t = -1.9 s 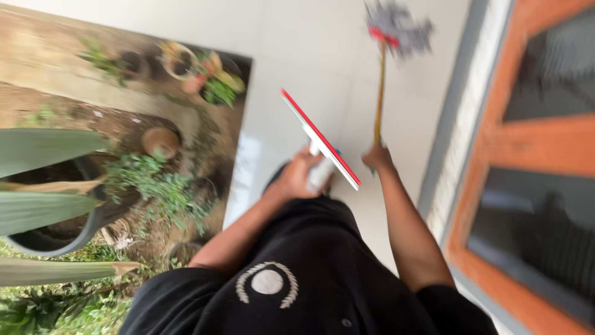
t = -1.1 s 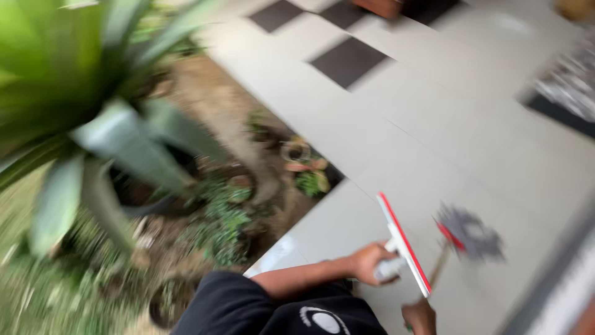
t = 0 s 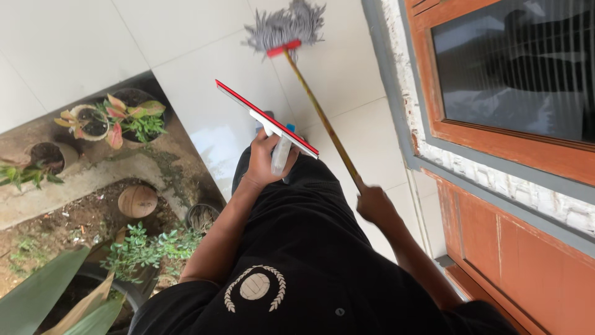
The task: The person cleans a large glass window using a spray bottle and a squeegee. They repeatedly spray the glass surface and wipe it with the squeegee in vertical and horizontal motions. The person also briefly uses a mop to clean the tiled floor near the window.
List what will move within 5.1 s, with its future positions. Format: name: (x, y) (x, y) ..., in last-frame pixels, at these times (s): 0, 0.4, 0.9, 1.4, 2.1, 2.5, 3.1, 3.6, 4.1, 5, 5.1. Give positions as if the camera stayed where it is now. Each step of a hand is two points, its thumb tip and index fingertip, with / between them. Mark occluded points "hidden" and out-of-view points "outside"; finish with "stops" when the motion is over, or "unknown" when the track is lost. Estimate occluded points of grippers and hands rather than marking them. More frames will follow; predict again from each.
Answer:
string mop with yellow handle: (309, 93) (277, 27) (292, 64) (290, 76) (280, 47) (306, 142) (309, 135) (298, 38) (306, 42) (365, 151) (366, 147)
red and white squeegee: (267, 123) (227, 114) (229, 82) (246, 83) (232, 153) (265, 177) (264, 156) (233, 113) (234, 101) (317, 175) (323, 171)
spray bottle with blue nozzle: (281, 154) (245, 145) (244, 118) (254, 119) (250, 180) (277, 203) (275, 185) (248, 146) (248, 135) (319, 205) (323, 202)
left hand: (296, 151)/(293, 135) (260, 140)/(255, 125) (259, 116)/(256, 98) (269, 119)/(269, 100) (266, 176)/(261, 168) (292, 201)/(289, 192) (292, 183)/(288, 174) (265, 142)/(263, 127) (266, 131)/(268, 116) (333, 207)/(336, 194) (337, 205)/(339, 195)
right hand: (359, 197)/(360, 174) (305, 108)/(308, 80) (343, 177)/(347, 152) (335, 201)/(339, 179) (317, 142)/(321, 115) (344, 229)/(348, 234) (344, 227)/(352, 214) (313, 101)/(324, 93) (317, 103)/(326, 77) (380, 238)/(385, 221) (380, 234)/(386, 216)

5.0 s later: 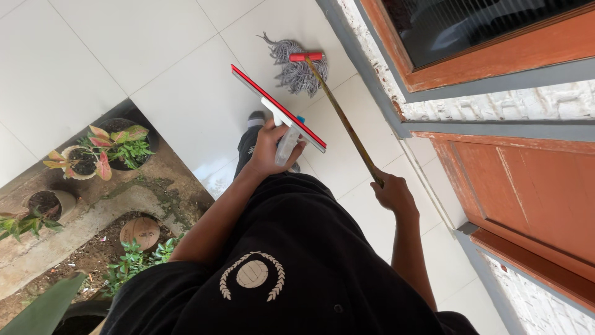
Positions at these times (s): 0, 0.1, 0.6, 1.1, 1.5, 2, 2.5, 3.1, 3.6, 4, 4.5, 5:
string mop with yellow handle: (333, 100) (334, 96) outside outside outside (362, 74) (419, 185) (474, 150) (454, 134) (458, 129) (464, 122) (489, 112)
red and white squeegee: (277, 112) (282, 108) (273, 44) outside outside (361, 39) (399, 113) (394, 106) (336, 84) (342, 86) (370, 73) (443, 14)
spray bottle with blue nozzle: (287, 145) (291, 142) (283, 77) (258, 29) (274, 20) (347, 75) (377, 138) (372, 136) (330, 117) (334, 120) (357, 109) (432, 66)
left hand: (303, 144)/(301, 129) (307, 142)/(305, 129) (299, 76)/(297, 59) (275, 27)/(274, 11) (292, 22)/(293, 3) (360, 85)/(372, 75) (388, 150)/(395, 140) (382, 147)/(388, 139) (343, 124)/(344, 116) (349, 127)/(351, 117) (372, 118)/(376, 108) (453, 84)/(460, 45)
right hand: (372, 184)/(373, 167) (371, 181)/(373, 163) (364, 82)/(366, 61) outside (326, 68)/(327, 47) (365, 181)/(370, 161) (413, 263)/(417, 246) (567, 133)/(566, 139) (562, 99)/(552, 103) unknown

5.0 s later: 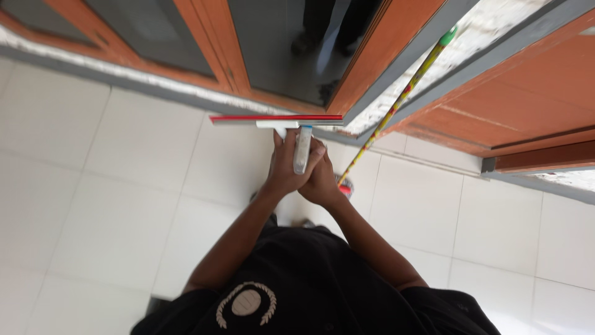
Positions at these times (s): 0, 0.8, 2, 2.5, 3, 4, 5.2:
red and white squeegee: (277, 124) (243, 84) (209, 95) (208, 98) (230, 105) (223, 119) (215, 132)
spray bottle with blue nozzle: (302, 150) (343, 96) outside outside outside (298, 57) (296, 97)
left hand: (324, 152)/(305, 127) (256, 108)/(265, 101) (234, 121)/(235, 115) (229, 122)/(232, 116) (246, 130)/(249, 123) (240, 144)/(243, 136) (233, 155)/(235, 146)
right hand: (291, 172)/(298, 141) (338, 84)/(346, 65) outside outside outside (290, 53)/(291, 43) (293, 94)/(296, 84)

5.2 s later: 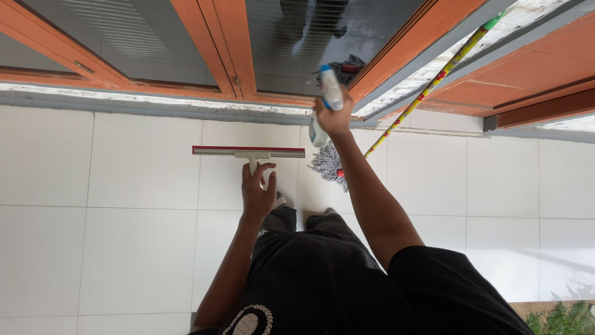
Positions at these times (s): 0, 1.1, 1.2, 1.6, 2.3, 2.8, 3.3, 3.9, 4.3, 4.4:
red and white squeegee: (251, 154) (257, 167) (255, 170) (282, 163) (273, 140) (264, 125) (251, 131) (256, 128) stops
spray bottle with blue nozzle: (326, 102) (319, 53) (327, 66) (332, 188) (401, 111) (350, 157) (354, 90) (386, 59) (359, 92) (348, 110)
left hand: (274, 174)/(275, 165) (282, 186)/(282, 176) (281, 189)/(281, 178) (322, 206)/(306, 167) (335, 174)/(302, 136) (311, 155)/(289, 126) (294, 157)/(275, 131) (293, 159)/(282, 136) (295, 161)/(282, 133) (299, 164)/(284, 131)
right hand: (322, 99)/(324, 89) (310, 48)/(309, 31) (319, 64)/(320, 46) (315, 183)/(321, 167) (396, 102)/(402, 82) (347, 145)/(352, 128) (372, 52)/(387, 37) (383, 42)/(389, 18) (352, 81)/(354, 63) (337, 97)/(342, 85)

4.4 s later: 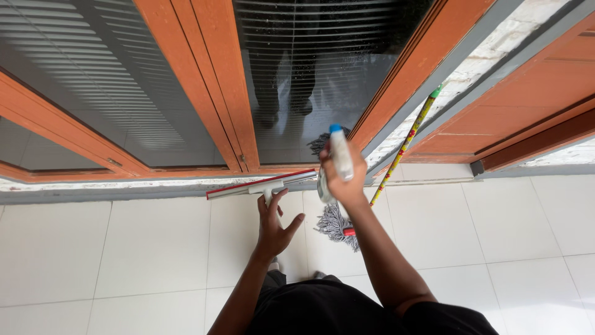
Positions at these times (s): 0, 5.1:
spray bottle with blue nozzle: (336, 164) (286, 210)
left hand: (303, 217)/(287, 189) (303, 210)/(296, 206)

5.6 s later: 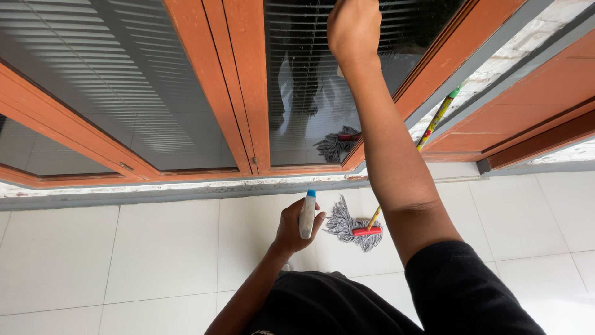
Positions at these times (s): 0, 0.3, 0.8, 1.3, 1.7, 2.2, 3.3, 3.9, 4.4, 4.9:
red and white squeegee: (340, 71) (348, 9) (345, 23) (342, 28) (338, 38) (334, 57) (337, 67) (342, 99) (229, 163) (131, 166)
spray bottle with blue nozzle: (307, 216) (304, 217) (302, 216) (301, 217) (300, 216) (296, 217) (278, 243) (189, 253) (114, 278) (9, 307)
left hand: (325, 215)/(318, 210) (323, 216)/(315, 210) (319, 216)/(312, 209) (318, 216)/(310, 210) (317, 217)/(309, 209) (313, 217)/(305, 211) (295, 236)/(287, 232) (209, 251)/(200, 248) (134, 267)/(121, 257) (34, 290)/(20, 286)
right hand: outside/(346, 11) (344, 11)/(353, 13) (335, 35)/(344, 38) (331, 53)/(339, 56) (328, 68)/(336, 69) (324, 85)/(334, 84) (327, 89)/(334, 90) (328, 120)/(337, 119) (224, 183)/(230, 178) (132, 189)/(137, 181)

